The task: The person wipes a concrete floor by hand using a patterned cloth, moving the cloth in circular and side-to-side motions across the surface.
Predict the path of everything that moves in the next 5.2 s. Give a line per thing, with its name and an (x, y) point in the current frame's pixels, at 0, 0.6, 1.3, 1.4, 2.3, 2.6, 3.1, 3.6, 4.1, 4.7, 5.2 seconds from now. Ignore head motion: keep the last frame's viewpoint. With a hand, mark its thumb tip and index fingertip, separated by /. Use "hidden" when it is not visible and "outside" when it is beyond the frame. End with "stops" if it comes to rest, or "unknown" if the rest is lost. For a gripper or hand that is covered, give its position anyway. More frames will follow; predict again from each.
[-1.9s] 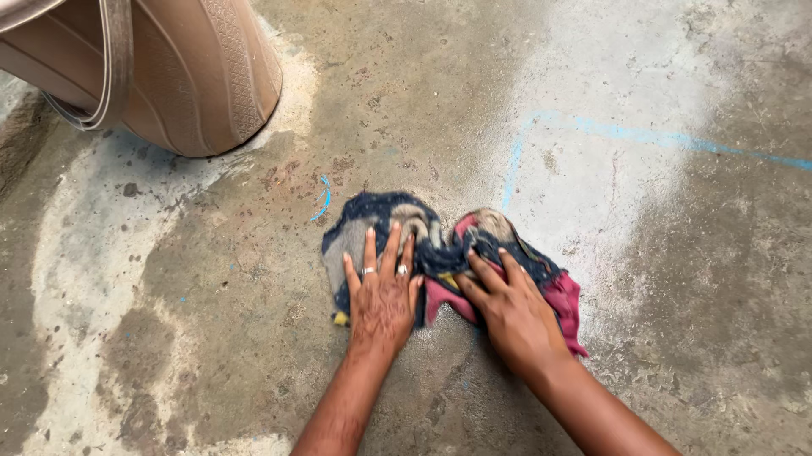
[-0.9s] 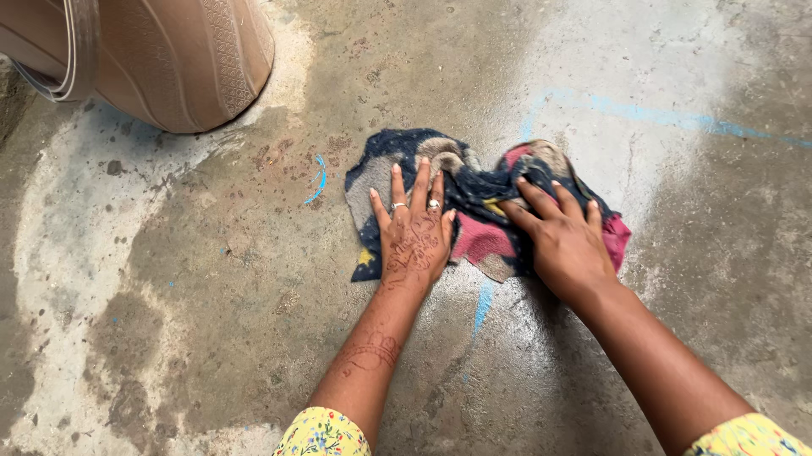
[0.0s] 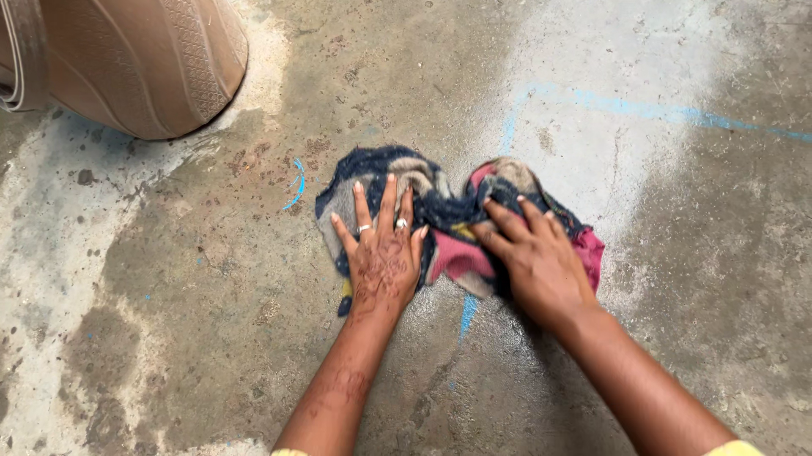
navy, pink and beige patterned cloth: (454, 222) (562, 303) (535, 193) (585, 213) (477, 214) (580, 248) (478, 287) (576, 233) (495, 306) (603, 255) (489, 313)
left hand: (424, 230)/(406, 185) (530, 308)/(525, 258) (495, 215)/(487, 169) (541, 238)/(539, 189) (439, 227)/(425, 185) (547, 270)/(544, 220) (450, 307)/(442, 258) (540, 257)/(541, 209) (451, 318)/(451, 269) (568, 283)/(567, 232) (446, 332)/(443, 284)
right hand: (511, 248)/(475, 222) (609, 377)/(582, 325) (607, 235)/(573, 194) (648, 263)/(619, 215) (545, 250)/(512, 217) (634, 309)/(610, 259) (530, 340)/(498, 300) (637, 274)/(608, 233) (552, 375)/(518, 325) (664, 307)/(640, 263) (548, 366)/(514, 323)

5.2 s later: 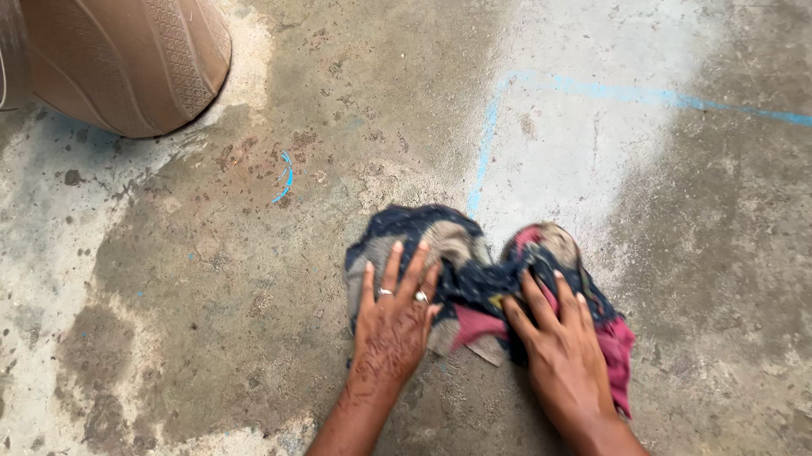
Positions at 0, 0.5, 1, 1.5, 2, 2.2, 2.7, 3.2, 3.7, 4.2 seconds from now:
navy, pink and beige patterned cloth: (482, 285) (550, 212) (489, 290) (526, 218) (528, 301) (452, 266) (579, 246) (457, 252) (590, 258) (467, 253)
left hand: (440, 307)/(435, 259) (521, 231)/(512, 186) (417, 311)/(437, 267) (486, 238)/(487, 194) (452, 313)/(483, 276) (407, 284)/(409, 240) (530, 270)/(539, 231) (414, 268)/(410, 224) (533, 280)/(551, 248) (401, 270)/(417, 227)
right hand: (542, 333)/(508, 293) (616, 249)/(582, 211) (549, 351)/(510, 304) (588, 247)/(555, 214) (582, 366)/(551, 319) (518, 314)/(481, 272) (641, 294)/(612, 255) (523, 292)/(484, 256) (660, 311)/(626, 269) (530, 286)/(492, 251)

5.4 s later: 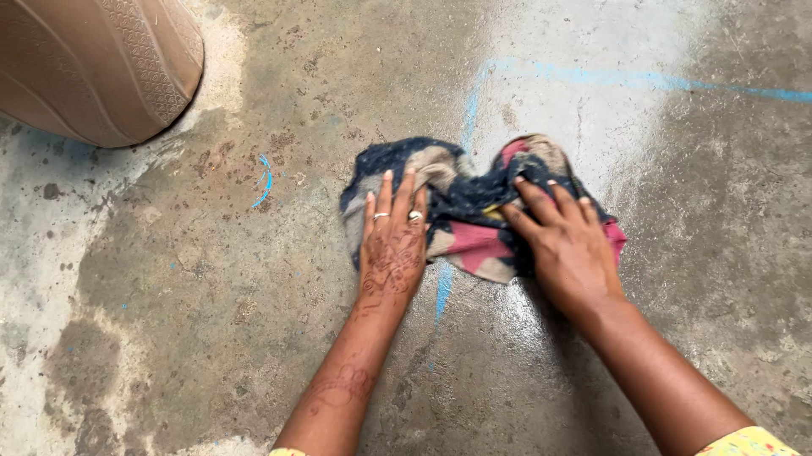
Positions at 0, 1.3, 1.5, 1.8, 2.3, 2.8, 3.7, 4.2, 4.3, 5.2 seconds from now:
navy, pink and beige patterned cloth: (476, 205) (524, 228) (518, 223) (519, 222) (525, 229) (532, 245) (523, 216) (508, 138) (512, 136) (605, 263)
left hand: (419, 221)/(421, 186) (476, 253)/(478, 210) (460, 261)/(456, 207) (460, 256)/(442, 211) (490, 263)/(481, 215) (500, 266)/(515, 228) (501, 235)/(511, 191) (488, 154)/(495, 115) (483, 152)/(497, 111) (553, 289)/(596, 266)
right hand: (541, 235)/(506, 204) (586, 279)/(560, 235) (583, 282)/(598, 226) (581, 301)/(612, 230) (617, 299)/(612, 244) (669, 265)/(624, 234) (608, 262)/(553, 231) (596, 171)/(551, 137) (595, 174)/(558, 137) (701, 314)/(644, 269)

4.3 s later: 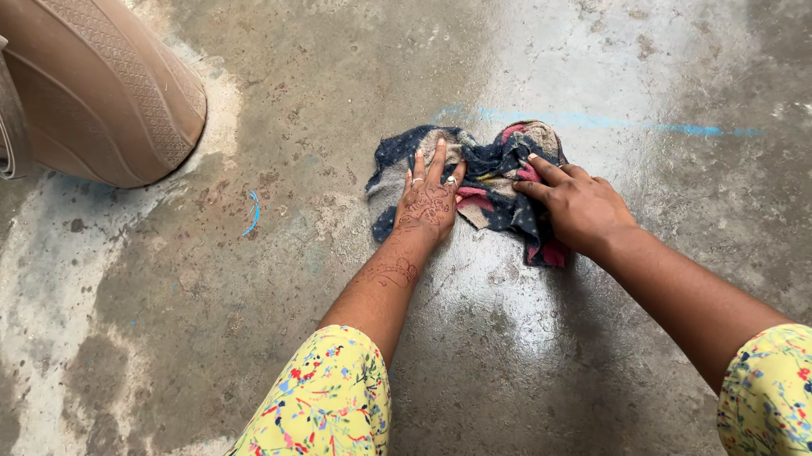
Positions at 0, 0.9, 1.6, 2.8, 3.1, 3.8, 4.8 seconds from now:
navy, pink and beige patterned cloth: (477, 182) (563, 297) (524, 196) (510, 196) (503, 227) (499, 253) (217, 355)
left hand: (453, 195)/(465, 161) (515, 322)/(555, 300) (496, 209)/(515, 184) (495, 215)/(499, 188) (485, 243)/(491, 216) (483, 280)/(489, 249) (203, 392)/(183, 358)
right hand: (549, 217)/(516, 184) (650, 346)/(600, 303) (599, 222)/(565, 201) (581, 224)/(549, 198) (575, 270)/(543, 231) (563, 306)/(533, 257) (301, 348)/(248, 341)

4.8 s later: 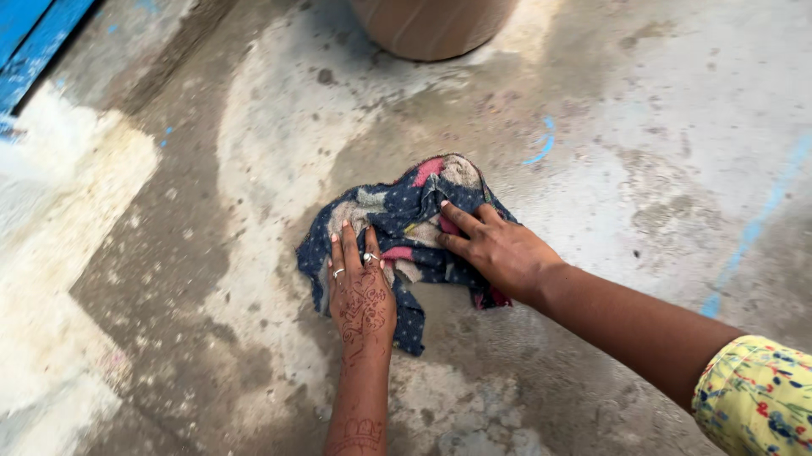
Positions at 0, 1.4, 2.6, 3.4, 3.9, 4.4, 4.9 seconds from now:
navy, pink and beige patterned cloth: (403, 234) (368, 311) (406, 328) (349, 290) (383, 326) (355, 292) (380, 275)
left hand: (379, 263)/(368, 225) (378, 353)/(348, 323) (401, 369)/(380, 337) (351, 323)/(328, 298) (385, 363)/(362, 333) (353, 318)/(332, 293) (380, 308)/(359, 282)
right hand: (492, 257)/(439, 232) (440, 276)/(379, 281) (490, 313)/(425, 301) (422, 284)/(371, 264) (449, 315)/(396, 290) (423, 284)/(379, 265) (455, 271)/(394, 239)

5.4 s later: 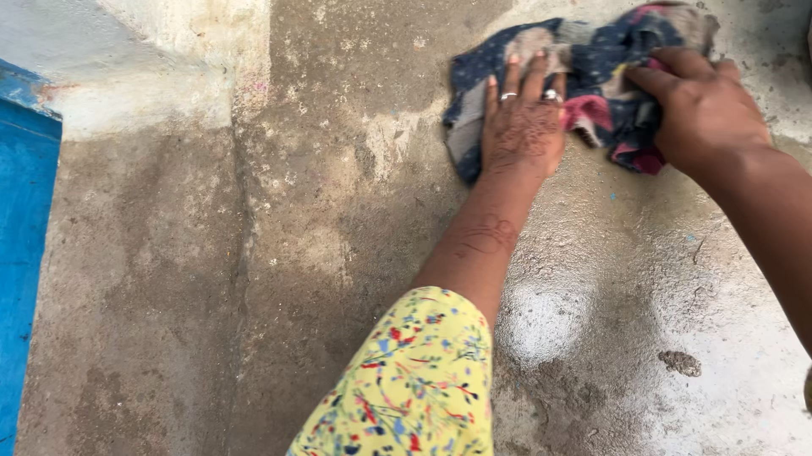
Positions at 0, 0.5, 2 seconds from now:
navy, pink and beige patterned cloth: (581, 82) (623, 208) (569, 200)
left hand: (551, 114)/(562, 69) (586, 231)/(602, 189) (533, 249)/(535, 198)
right hand: (672, 129)/(635, 71) (691, 282)/(678, 214) (648, 267)/(648, 228)

